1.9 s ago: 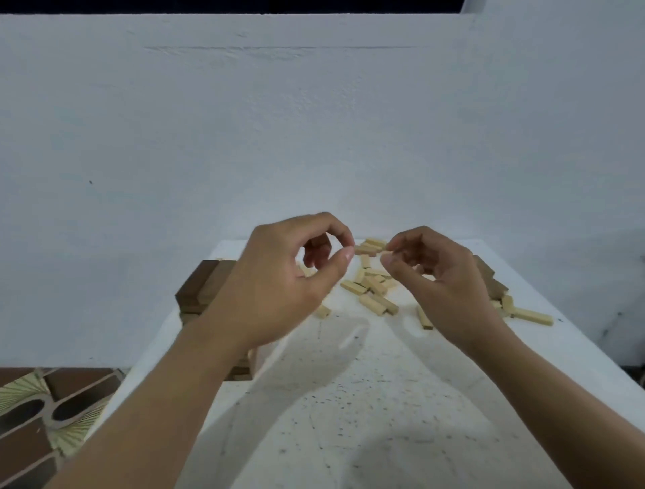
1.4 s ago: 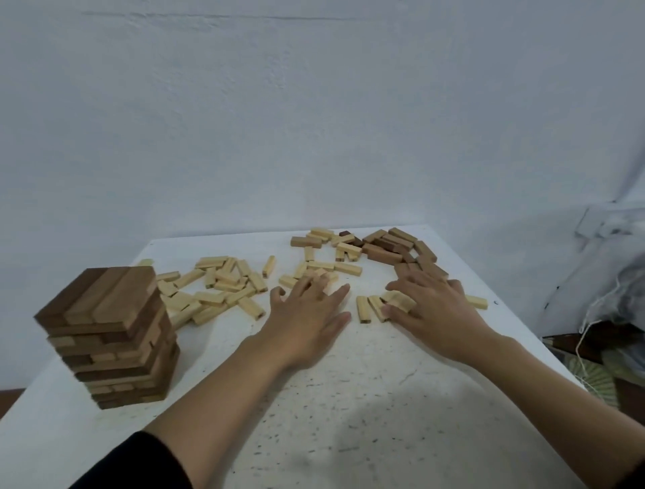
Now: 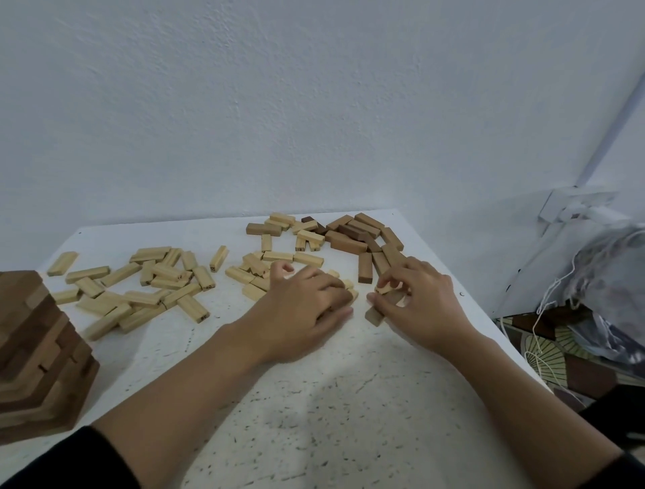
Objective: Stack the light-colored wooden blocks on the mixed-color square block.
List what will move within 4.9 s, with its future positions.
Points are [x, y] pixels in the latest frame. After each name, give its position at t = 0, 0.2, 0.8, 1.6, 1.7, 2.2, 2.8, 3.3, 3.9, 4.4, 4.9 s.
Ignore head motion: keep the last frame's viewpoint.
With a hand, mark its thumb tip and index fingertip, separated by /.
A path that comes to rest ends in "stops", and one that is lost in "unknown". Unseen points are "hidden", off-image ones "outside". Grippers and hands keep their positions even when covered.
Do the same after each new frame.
grey-brown wooden block: [381, 309] [381, 308] [381, 312] [323, 353] [313, 363] [299, 364] [299, 364] [299, 364] [276, 371] [263, 377] [256, 381]
brown wooden block: [365, 267] [365, 267] [360, 263] [246, 346] [242, 352] [244, 366] [240, 369] [238, 372] [248, 379] [238, 382] [235, 388]
tan-brown wooden block: [381, 263] [381, 263] [381, 263] [381, 263] [381, 263] [376, 261] [327, 296] [308, 356] [295, 366] [285, 372] [283, 373]
left hand: [352, 302]/[355, 296] [361, 274]/[365, 273] [351, 267]/[359, 265] [255, 344]/[276, 329] [257, 353]/[269, 334] [255, 348]/[264, 337] [257, 354]/[267, 339] [269, 389]/[269, 332] [277, 398]/[275, 333] [264, 414]/[265, 335] [247, 368]/[248, 327]
right hand: [368, 292]/[380, 293] [369, 292]/[382, 294] [372, 297]/[381, 294] [309, 337]/[321, 334] [299, 343]/[307, 341] [362, 258]/[367, 250] [319, 292]/[318, 291] [298, 380]/[297, 344] [277, 411]/[270, 353] [279, 409]/[264, 346] [294, 370]/[274, 328]

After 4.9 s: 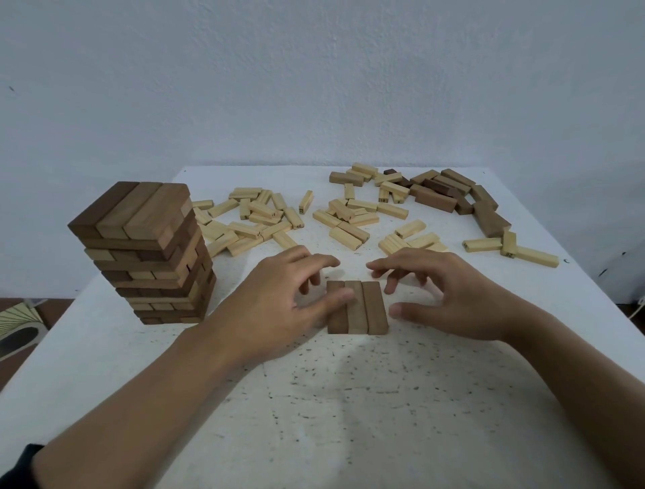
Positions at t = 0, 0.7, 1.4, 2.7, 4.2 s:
brown wooden block: [337, 311] [347, 287] [351, 285] [359, 282] [363, 282]
tan-brown wooden block: [375, 308] [366, 315] [358, 316] stops
left hand: [354, 292]/[345, 261] [362, 336]/[364, 262] [369, 333]/[363, 280] [352, 314]/[343, 272] [350, 318]/[358, 278]
right hand: [386, 307]/[368, 266] [365, 332]/[363, 248] [371, 321]/[370, 270] [362, 326]/[371, 270] [368, 325]/[368, 268]

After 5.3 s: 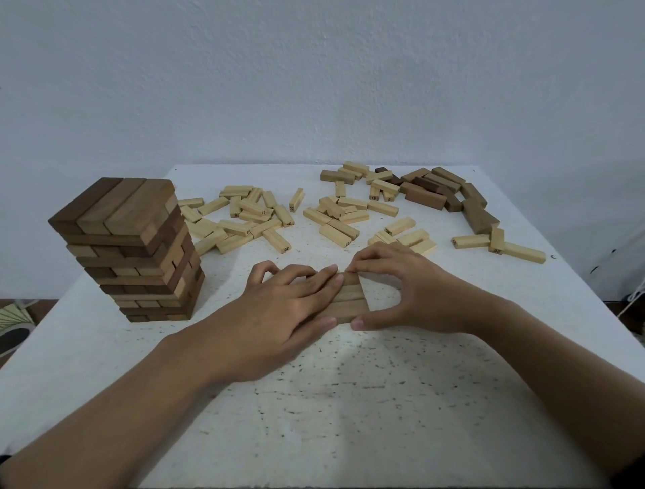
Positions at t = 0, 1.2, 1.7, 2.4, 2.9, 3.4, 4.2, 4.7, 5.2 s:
grey-brown wooden block: [349, 293] [342, 248] [235, 147] [127, 177] [130, 187] [119, 187] stops
brown wooden block: [350, 278] [345, 226] [234, 117] [133, 161] [136, 172] [126, 172] stops
tan-brown wooden block: [346, 310] [342, 273] [233, 178] [118, 194] [120, 203] [109, 204] stops
left hand: [334, 311]/[345, 269] [336, 285]/[332, 207] [202, 193]/[219, 85] [68, 199]/[115, 141] [75, 215]/[121, 156] [59, 214]/[118, 156] [55, 92]/[58, 96] [318, 220]/[317, 219] [380, 184]/[381, 175]
right hand: [350, 325]/[339, 267] [355, 288]/[356, 214] [243, 199]/[250, 115] [102, 212]/[132, 153] [98, 222]/[133, 180] [82, 221]/[117, 180] [186, 129]/[192, 130] [369, 217]/[369, 224] [424, 195]/[421, 184]

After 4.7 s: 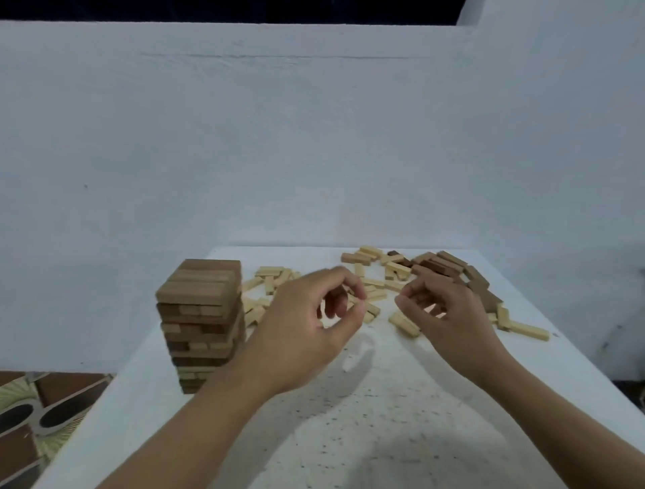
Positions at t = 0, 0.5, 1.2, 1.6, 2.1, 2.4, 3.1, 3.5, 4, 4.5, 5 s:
dark red-brown wooden block: [399, 257] [399, 257] [407, 262] [409, 266] [405, 232] [399, 282] [370, 371] stops
reddish-brown wooden block: [436, 280] [436, 280] [434, 274] [435, 272] [435, 260] [421, 306] [403, 367] [404, 366] [404, 366] [404, 366] [394, 363]
olive-tan wooden block: [484, 297] [484, 297] [484, 297] [484, 297] [484, 297] [484, 297] [484, 297] [479, 295] [474, 291] [429, 341] [408, 360]
left hand: [367, 307]/[367, 307] [399, 269]/[399, 261] [404, 245]/[403, 251] [399, 261]/[410, 264] [412, 230]/[422, 214] [414, 283]/[420, 271] [398, 360]/[385, 351] [396, 357]/[389, 346] [392, 359]/[389, 343] [408, 385]/[415, 349] [391, 381]/[393, 342]
right hand: [399, 301]/[400, 308] [437, 279]/[434, 269] [426, 271]/[430, 274] [427, 268]/[434, 273] [434, 248]/[435, 244] [418, 287]/[419, 285] [399, 342]/[402, 337] [469, 297]/[469, 288] [477, 299]/[462, 296] [423, 346]/[418, 349] [414, 376]/[400, 338]

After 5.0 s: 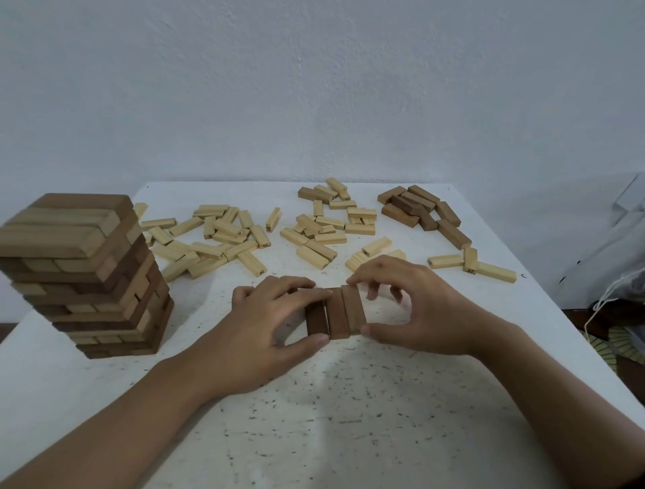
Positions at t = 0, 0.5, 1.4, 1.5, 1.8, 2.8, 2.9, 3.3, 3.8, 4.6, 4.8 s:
dark red-brown wooden block: [316, 317] [299, 317] [299, 320] [299, 319] [301, 321] [233, 195] [196, 175] [19, 165] outside [7, 204] [8, 205]
reddish-brown wooden block: [337, 314] [318, 317] [318, 321] [318, 320] [319, 322] [266, 196] [233, 177] [58, 168] [25, 193] [40, 206] [40, 206]
olive-tan wooden block: [354, 309] [337, 316] [336, 320] [336, 318] [338, 320] [297, 196] [268, 177] [98, 167] [62, 190] [75, 203] [75, 204]
left hand: [329, 336]/[337, 290] [325, 345]/[323, 282] [319, 352]/[315, 295] [319, 353]/[314, 294] [321, 356]/[318, 298] [263, 257]/[260, 158] [226, 244]/[229, 139] [15, 216]/[77, 148] outside/[53, 173] [4, 246]/[68, 187] [4, 247]/[68, 186]
right hand: [359, 326]/[347, 285] [329, 344]/[321, 288] [329, 351]/[321, 296] [327, 351]/[321, 295] [325, 352]/[323, 300] [275, 245]/[277, 158] [241, 233]/[245, 137] [54, 215]/[83, 152] outside/[55, 185] outside/[69, 182] outside/[68, 184]

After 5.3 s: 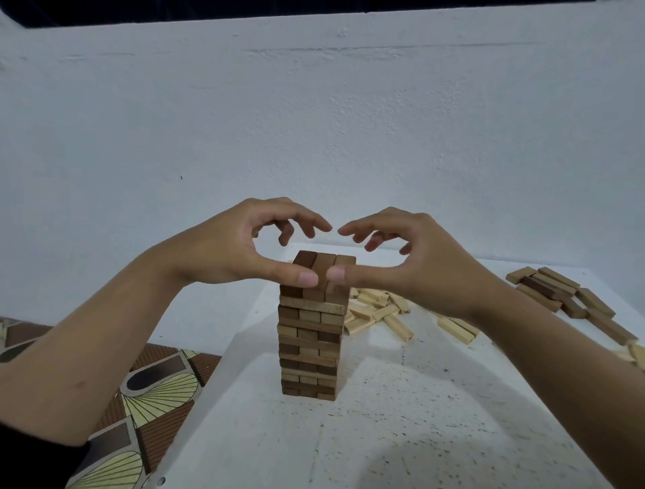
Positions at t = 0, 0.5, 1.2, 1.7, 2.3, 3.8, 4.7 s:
warm brown wooden block: [538, 297] [538, 297] [538, 297] [532, 292] [545, 282] [505, 382] [504, 384]
dark brown wooden block: [544, 288] [544, 288] [544, 288] [547, 283] [556, 273] [543, 407] [543, 407]
medium brown wooden block: [610, 327] [610, 327] hidden hidden hidden hidden [537, 367]
left hand: [315, 275]/[331, 231] [416, 224]/[407, 227] [546, 313]/[541, 298] [536, 292]/[527, 292] [552, 277]/[530, 272] [524, 405]/[514, 383] [541, 423]/[519, 384]
right hand: [335, 275]/[336, 232] [456, 241]/[458, 243] [573, 317]/[573, 313] [549, 283]/[553, 291] [572, 278]/[563, 272] [601, 328]/[594, 317] [563, 384]/[558, 384]

